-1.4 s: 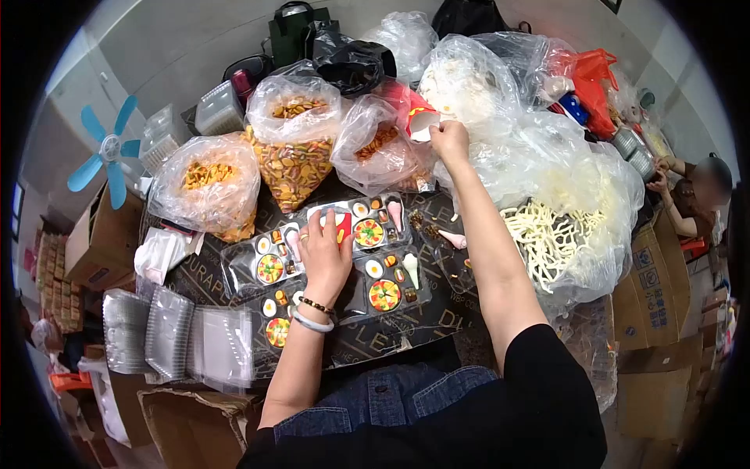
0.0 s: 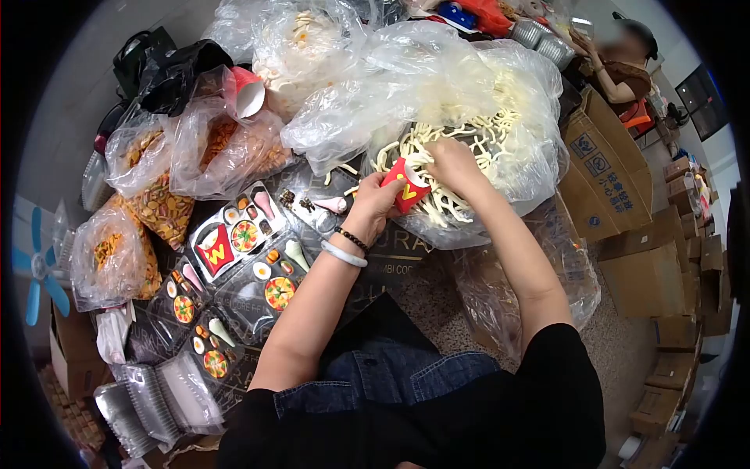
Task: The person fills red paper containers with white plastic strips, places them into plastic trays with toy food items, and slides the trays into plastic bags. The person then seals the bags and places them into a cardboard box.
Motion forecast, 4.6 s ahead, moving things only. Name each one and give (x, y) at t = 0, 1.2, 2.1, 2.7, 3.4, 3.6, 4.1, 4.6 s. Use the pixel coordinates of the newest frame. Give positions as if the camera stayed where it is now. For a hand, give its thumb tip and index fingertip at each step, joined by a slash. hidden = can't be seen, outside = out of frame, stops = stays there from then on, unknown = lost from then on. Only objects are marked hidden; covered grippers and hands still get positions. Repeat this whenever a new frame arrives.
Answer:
red paper fries carton: (405, 186) (395, 179) (376, 201) (325, 235) (227, 297) (224, 307) (235, 313) (237, 307)
bunch of white plastic strips: (420, 161) (410, 164) (395, 186) (346, 210) (237, 272) (225, 285) hidden hidden
left hand: (405, 178)/(403, 178) (395, 160)/(389, 157) (378, 183)/(376, 176) (328, 217)/(321, 206) (224, 285)/(228, 276) (232, 311)/(212, 301) (265, 311)/(225, 299) (292, 306)/(247, 283)
right hand: (431, 166)/(430, 149) (435, 192)/(438, 186) (405, 190)/(402, 177) (339, 216)/(333, 190) (243, 292)/(247, 290) (233, 303)/(235, 301) (245, 305)/(237, 302) (255, 91)/(271, 95)

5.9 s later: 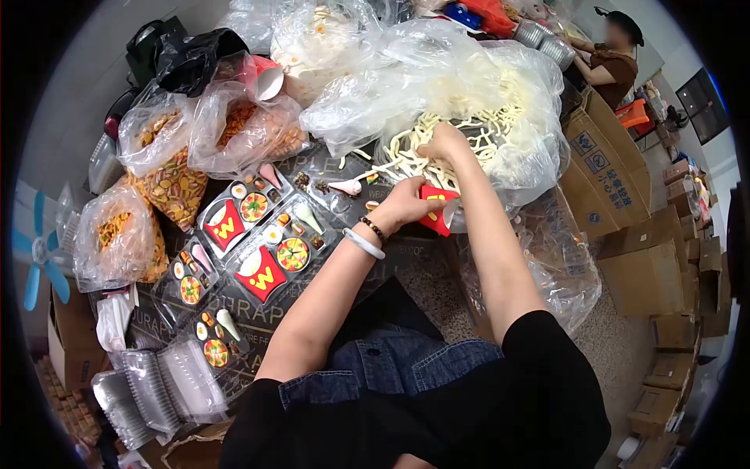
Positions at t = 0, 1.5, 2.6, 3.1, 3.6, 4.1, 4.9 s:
red paper fries carton: (438, 209) (411, 157) (409, 163) (408, 169) (379, 176) (281, 212) (178, 296)
bunch of white plastic strips: (420, 152) (423, 132) (424, 152) (426, 158) (392, 170) (282, 199) (166, 291)
left hand: (441, 205)/(434, 194) (417, 138)/(415, 139) (416, 148)/(418, 142) (413, 151)/(418, 147) (383, 162)/(371, 163) (258, 213)/(261, 213) (181, 306)/(163, 299)
right hand: (419, 153)/(438, 149) (427, 145)/(431, 138) (447, 132)/(443, 123) (445, 136)/(446, 112) (390, 175)/(384, 174) (279, 219)/(283, 221) (161, 280)/(157, 276)

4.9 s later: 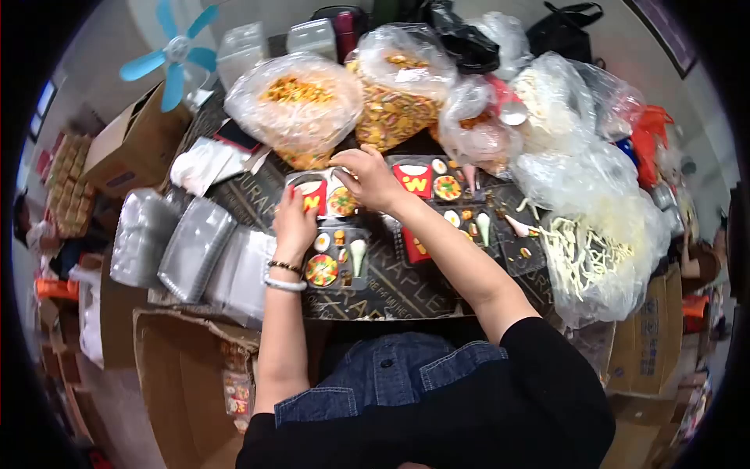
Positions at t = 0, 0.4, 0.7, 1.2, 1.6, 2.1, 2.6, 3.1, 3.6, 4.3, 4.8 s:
red paper fries carton: hidden (511, 110) (514, 112) (527, 232) (570, 257) (570, 247) (560, 243) (553, 244) (555, 249) (556, 260) (550, 270)
bunch of white plastic strips: hidden hidden hidden hidden hidden hidden (588, 242) (587, 245) (571, 253) (580, 248) (559, 233)
left hand: (312, 209)/(298, 189) (345, 207)/(329, 184) (441, 244)/(437, 222) (535, 224)/(527, 212) (578, 256)/(576, 244) (579, 242)/(568, 227) (568, 239)/(558, 221) (561, 242)/(553, 225) (562, 248)/(560, 229) (561, 260)/(555, 247) (556, 271)/(549, 260)
right hand: (338, 173)/(336, 167) (519, 118)/(520, 125) (521, 119)/(521, 128) (572, 219)/(564, 230) (607, 194)/(609, 175) (589, 209)/(593, 207) (582, 248)/(585, 237) (586, 254)/(588, 244) (568, 261)/(574, 255) (581, 244)/(581, 240) (562, 241)/(563, 234)

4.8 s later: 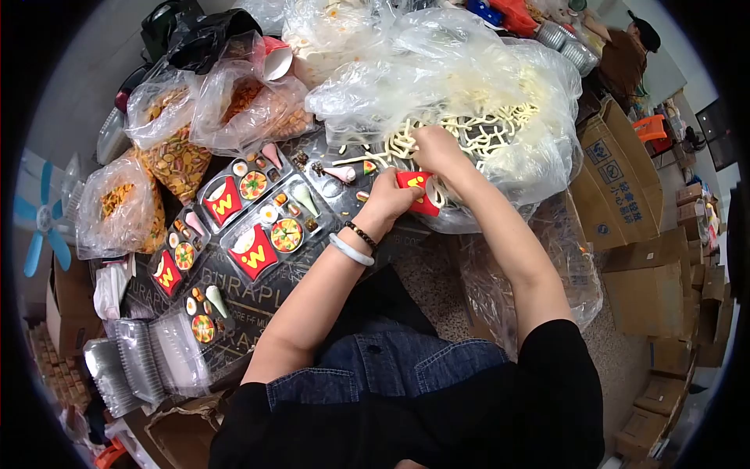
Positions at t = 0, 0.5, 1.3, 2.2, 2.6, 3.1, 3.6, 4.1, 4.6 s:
red paper fries carton: (417, 192) (417, 154) (410, 147) (401, 160) (406, 156) (397, 149) (383, 162) (331, 181) (262, 237)
bunch of white plastic strips: (409, 143) (426, 127) (426, 136) (422, 152) (423, 148) (414, 139) (400, 154) (347, 158) (274, 214)
left hand: (423, 190)/(412, 180) (417, 143)/(405, 138) (416, 128)/(407, 130) (409, 137)/(414, 130) (410, 140)/(411, 138) (400, 138)/(395, 134) (383, 152)/(372, 148) (320, 174)/(314, 173) (247, 242)/(239, 236)
right hand: (418, 150)/(417, 141) (428, 139)/(429, 137) (435, 146)/(434, 139) (470, 140)/(467, 119) (428, 143)/(425, 138) (424, 150)/(417, 131) (399, 161)/(398, 157) (342, 187)/(336, 180) (265, 255)/(264, 251)

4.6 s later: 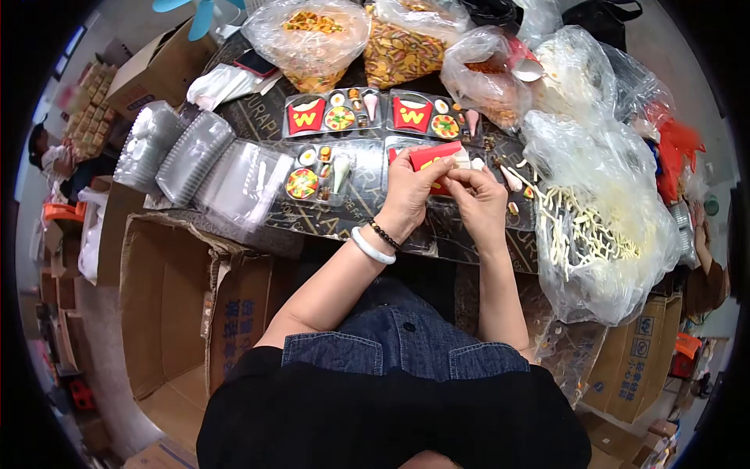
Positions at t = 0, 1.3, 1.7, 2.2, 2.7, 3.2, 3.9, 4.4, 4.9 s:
red paper fries carton: (438, 166) (253, 169) (276, 177) (289, 173) (289, 174) (298, 174) (298, 174) (298, 174) (278, 156)
clear tray with toy food: (302, 174) (302, 174) (302, 174) (302, 174) (302, 174) (302, 174) (302, 174) (302, 174) (297, 152)
clear plastic tray lid: hidden hidden hidden (188, 146) (192, 146) (188, 150) (320, 160) (320, 167) (301, 150)
bunch of white plastic strips: (461, 161) (263, 159) (275, 157) (289, 156) (288, 155) (298, 158) (298, 158) (298, 158) (278, 141)
left hand: (448, 158)/(437, 148) (246, 179)/(218, 172) (280, 182)/(264, 162) (197, 162)/(191, 159) (196, 163)/(191, 166) (177, 161)/(184, 150) (300, 145)/(298, 124) (287, 185)/(275, 160) (267, 217)/(262, 205)
right hand: (448, 180)/(448, 176) (262, 180)/(264, 178) (284, 167)/(279, 166) (287, 167)/(290, 166) (286, 165)/(290, 164) (311, 144)/(311, 128) (351, 193)/(355, 132) (311, 206)/(302, 149) (301, 177)/(284, 131)

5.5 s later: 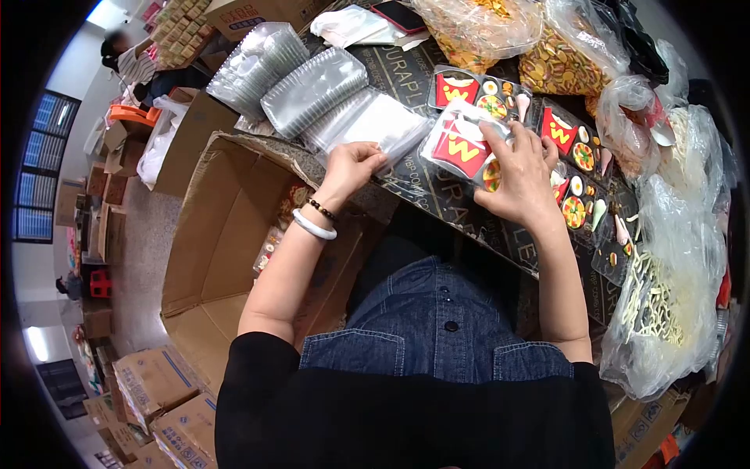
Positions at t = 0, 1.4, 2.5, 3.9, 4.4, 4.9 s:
red paper fries carton: (461, 148) (418, 174) (395, 153) (486, 267) stops
clear tray with toy food: (489, 158) (450, 179) (427, 160) (499, 236) stops
clear plastic tray lid: (489, 156) (449, 177) (426, 157) (501, 236) (495, 239) (502, 241)
clear flat plastic bag: (377, 135) (376, 144) (406, 151) (501, 226) (494, 233) (499, 239)
bunch of white plastic strips: (466, 131) (422, 156) (402, 137) hidden hidden hidden
left hand: (382, 158)/(379, 158) (359, 148)/(374, 126) (379, 171)/(405, 136) (499, 161)/(510, 165) (489, 168)/(508, 166) (477, 193)/(487, 191)
right hand: (488, 186)/(488, 127) (447, 207)/(440, 147) (448, 184)/(478, 143) (525, 179)/(526, 162) (576, 134)/(562, 132) (547, 240)/(547, 231)

